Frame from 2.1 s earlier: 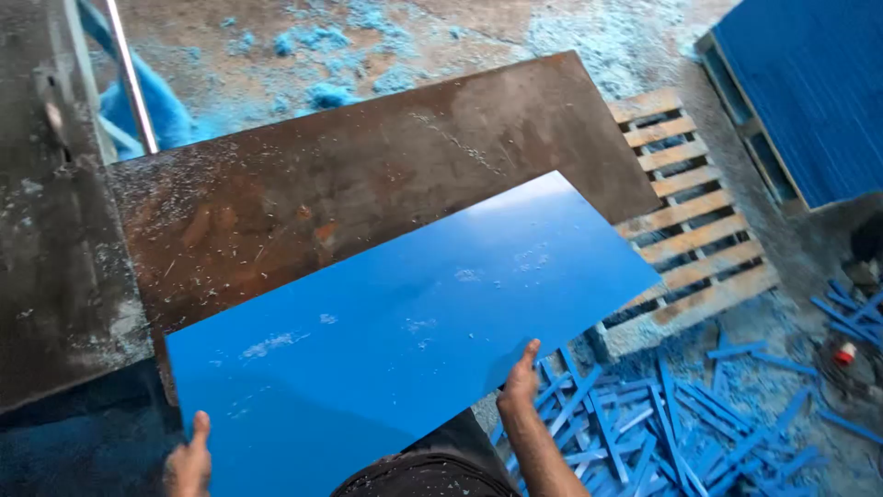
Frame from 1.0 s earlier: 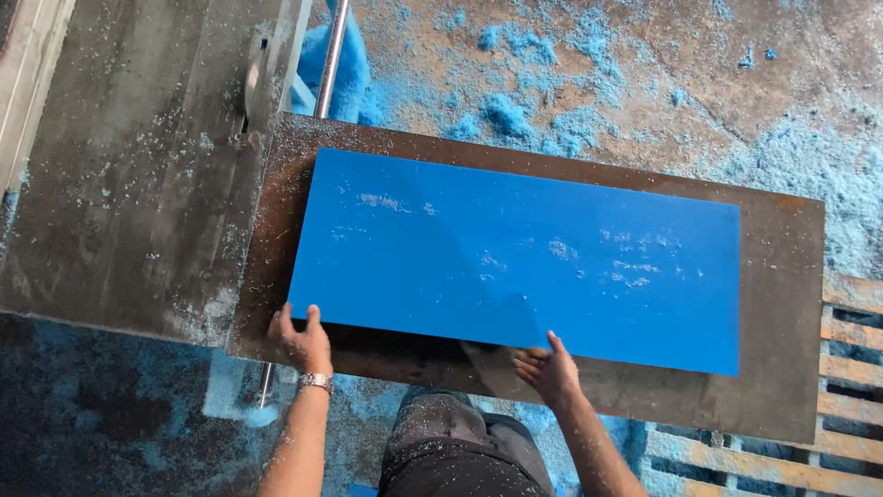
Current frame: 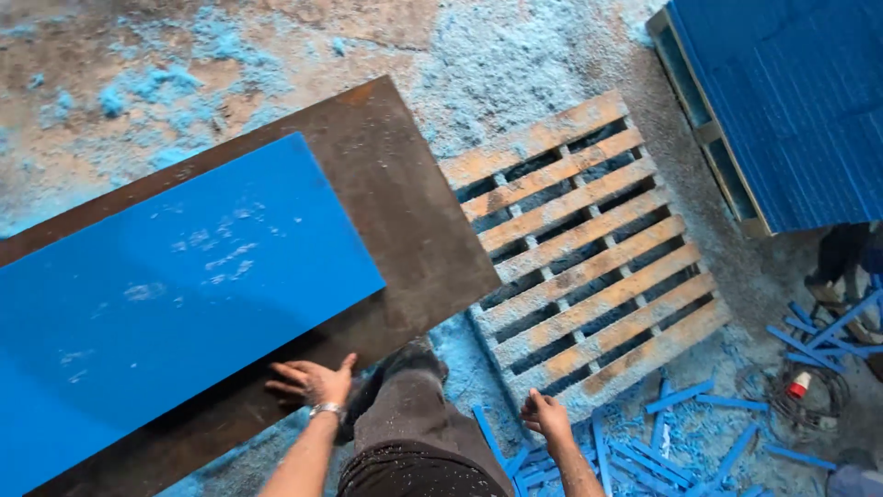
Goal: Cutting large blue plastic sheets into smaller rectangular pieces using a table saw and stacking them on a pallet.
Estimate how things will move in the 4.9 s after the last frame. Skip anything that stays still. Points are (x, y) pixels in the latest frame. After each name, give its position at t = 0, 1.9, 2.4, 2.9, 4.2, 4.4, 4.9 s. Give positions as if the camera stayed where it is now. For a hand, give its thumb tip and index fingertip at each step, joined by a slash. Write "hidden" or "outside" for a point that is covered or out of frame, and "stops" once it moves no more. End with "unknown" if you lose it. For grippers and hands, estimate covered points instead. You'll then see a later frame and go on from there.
long blue plastic sheet: (152, 304) (152, 304) (152, 304) (152, 304) (152, 304) (152, 304) outside
left hand: (352, 355)/(285, 362) (319, 179)/(315, 188) (197, 151)/(216, 157) (51, 260)/(81, 255) outside outside (135, 355)/(174, 336)

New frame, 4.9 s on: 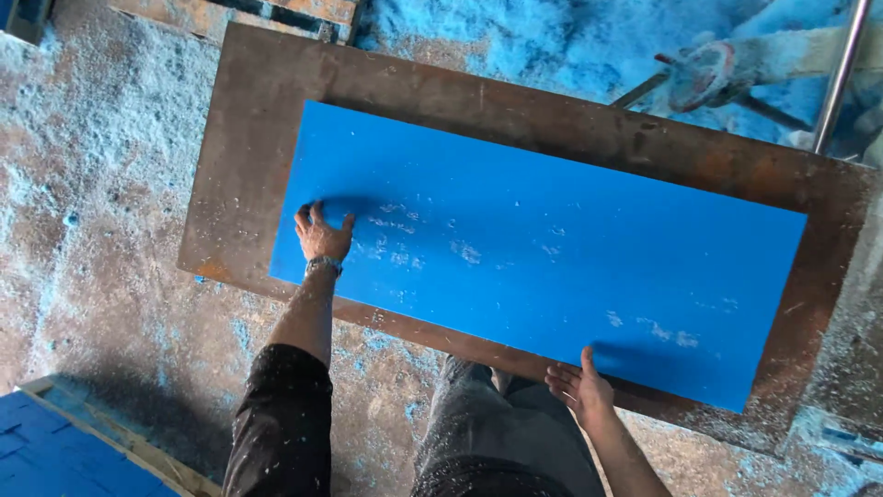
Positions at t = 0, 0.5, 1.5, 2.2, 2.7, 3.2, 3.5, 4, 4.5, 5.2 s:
long blue plastic sheet: (531, 255) (474, 254) (654, 310) (604, 292) (864, 342) (643, 292) (826, 326) (770, 317) (737, 314) (856, 337)
left hand: (351, 217)/(318, 202) (308, 177)/(265, 156) (460, 232)/(423, 212) (484, 236)/(446, 221) unknown
right hand: (590, 348)/(561, 366) (562, 362)/(525, 378) (726, 421)/(695, 424) (846, 442)/(839, 467) outside outside (868, 438)/(814, 447) (846, 424)/(805, 437) (853, 442)/(819, 445) (815, 443)/(869, 422)

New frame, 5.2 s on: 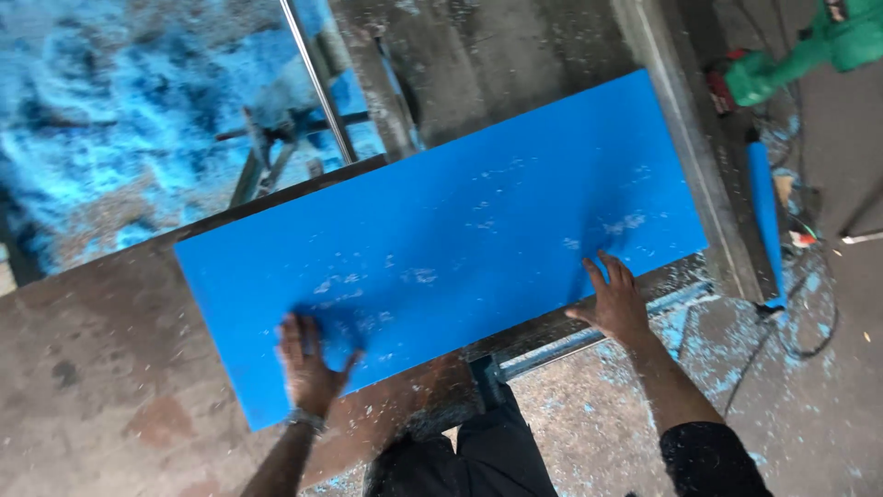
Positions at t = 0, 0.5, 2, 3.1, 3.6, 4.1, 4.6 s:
long blue plastic sheet: (448, 248) (437, 232) (420, 221) (429, 207) (426, 203) (420, 202) (409, 192)
rusty metal sliding saw table: (179, 359) (179, 359) (180, 351) (172, 356) (177, 360) (179, 359) (223, 332)
left hand: (360, 352)/(300, 315) (374, 367)/(339, 321) (368, 362)/(324, 314) (370, 347)/(327, 300) (370, 345)/(324, 300) (367, 342)/(322, 298) (368, 331)/(318, 292)
right hand: (566, 307)/(590, 260) (568, 286)/(579, 241) (568, 262)/(588, 213) (572, 245)/(585, 197) (568, 243)/(583, 192) (571, 235)/(582, 183) (564, 225)/(583, 171)

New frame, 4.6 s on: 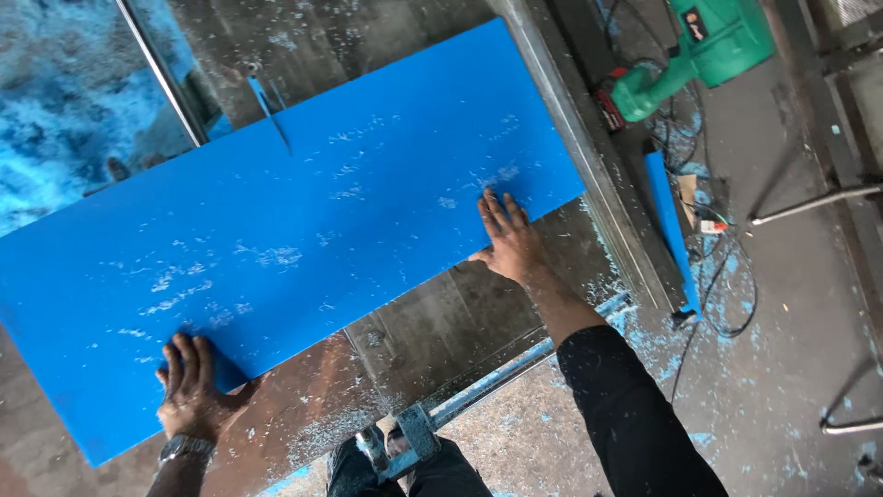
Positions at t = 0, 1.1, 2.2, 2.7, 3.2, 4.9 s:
long blue plastic sheet: (297, 228) (291, 199) (264, 97) (255, 58) (257, 3) hidden
rusty metal sliding saw table: (110, 380) (82, 366) outside (72, 231) (63, 183) outside
left hand: (256, 377)/(194, 339) (257, 350)/(188, 308) (222, 261)/(156, 209) (233, 230)/(150, 180) (232, 171)/(147, 122) (193, 148)/(129, 94)
right hand: (470, 256)/(481, 202) (466, 231)/(477, 175) (428, 137)/(432, 76) (426, 100)/(429, 36) (414, 43)/outside (382, 288)/(386, 288)

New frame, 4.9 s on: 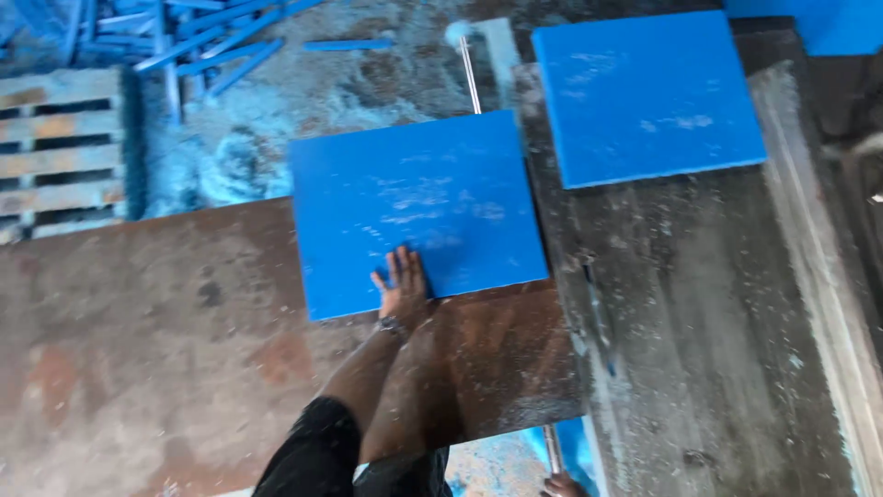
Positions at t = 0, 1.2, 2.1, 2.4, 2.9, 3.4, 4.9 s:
cut blue plastic piece: (417, 214) (420, 205) (442, 297) (537, 416) outside (638, 489) outside
cut blue plastic piece: (646, 97) (646, 97) (646, 97) (646, 97) (646, 97) (646, 97) (712, 227)
rusty metal sliding saw table: (262, 338) (509, 215) stops
left hand: (438, 301)/(413, 253) (296, 131)/(283, 150) (357, 266)/(348, 271) (506, 404)/(491, 365) outside/(521, 476) (552, 464)/(546, 465) (609, 155)/(576, 161)
right hand: (552, 467)/(548, 459) (415, 275)/(411, 284) (496, 429)/(476, 437) outside outside outside unknown

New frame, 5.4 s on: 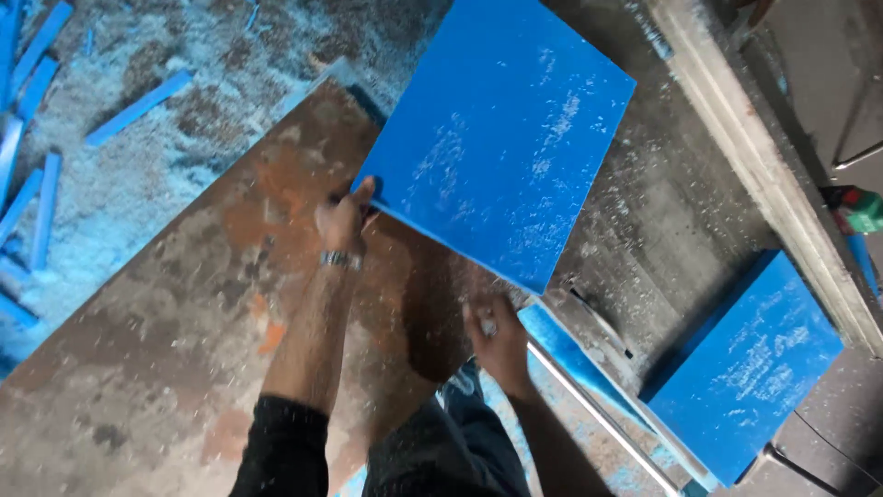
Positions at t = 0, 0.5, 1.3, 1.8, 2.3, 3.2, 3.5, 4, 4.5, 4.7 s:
cut blue plastic piece: (749, 366) (749, 366) (749, 366) (749, 366) (749, 366) (749, 366) (850, 389) (868, 305) outside outside
cut blue plastic piece: (499, 138) (303, 262) outside outside hidden hidden hidden hidden hidden hidden
left hand: (367, 181)/(351, 184) (167, 339)/(144, 352) (299, 409)/(247, 431) (292, 439)/(261, 438) (548, 454)/(542, 432) (674, 470)/(651, 444) (700, 447)/(679, 433) (766, 393)/(729, 390) (796, 369)/(754, 367) (814, 366)/(764, 369)
right hand: (464, 309)/(473, 308) (425, 274)/(429, 241) (298, 468)/(296, 425) (508, 425)/(505, 414) (563, 476)/(557, 466) outside (833, 390)/(835, 376) outside outside outside

